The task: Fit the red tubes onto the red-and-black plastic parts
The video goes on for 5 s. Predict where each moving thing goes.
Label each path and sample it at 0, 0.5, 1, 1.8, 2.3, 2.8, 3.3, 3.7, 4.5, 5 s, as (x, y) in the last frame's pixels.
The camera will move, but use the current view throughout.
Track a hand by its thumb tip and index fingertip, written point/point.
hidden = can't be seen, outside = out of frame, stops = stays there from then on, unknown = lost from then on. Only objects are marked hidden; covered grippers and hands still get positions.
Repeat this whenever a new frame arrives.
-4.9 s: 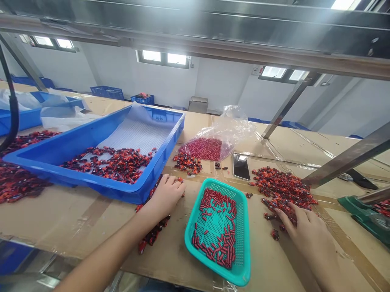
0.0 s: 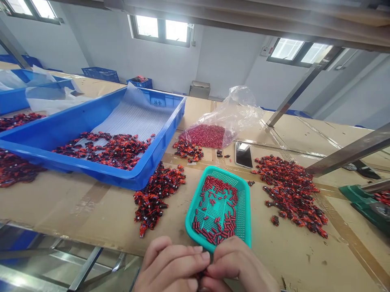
red-and-black plastic part: hidden hidden hidden (178, 220) (195, 255) (194, 250) (196, 248) (200, 255) (264, 213) hidden

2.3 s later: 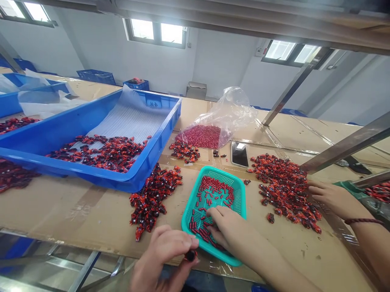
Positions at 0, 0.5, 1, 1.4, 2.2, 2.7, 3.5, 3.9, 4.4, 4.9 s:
red-and-black plastic part: (190, 255) (189, 250) (191, 248) (195, 255) (260, 211) hidden hidden hidden hidden hidden
red-and-black plastic part: hidden hidden hidden hidden hidden (150, 224) (190, 251) (191, 248) (202, 259) (216, 273)
left hand: (189, 251)/(192, 245) (184, 249)/(181, 242) (181, 241)/(188, 248) (186, 248)/(188, 273) (159, 240)/(154, 240) (139, 243)/(148, 229) (185, 256)/(190, 250) (186, 250)/(191, 245) (187, 261)/(195, 277) (193, 290)/(203, 288)
right hand: (214, 225)/(209, 222) (211, 223)/(206, 226) (200, 256)/(197, 254) (200, 256)/(202, 260) (262, 217)/(262, 204) (228, 224)/(220, 217) (211, 224)/(207, 225) (206, 223)/(207, 226) (197, 268)/(203, 258) (217, 289)/(200, 263)

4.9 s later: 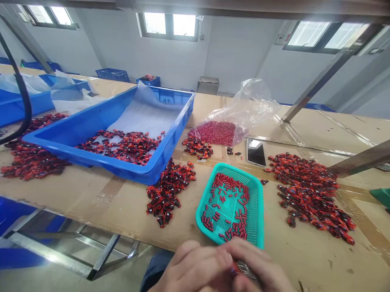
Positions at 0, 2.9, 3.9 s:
right hand: (237, 286)/(216, 258) (235, 256)/(221, 239) (221, 225)/(218, 229)

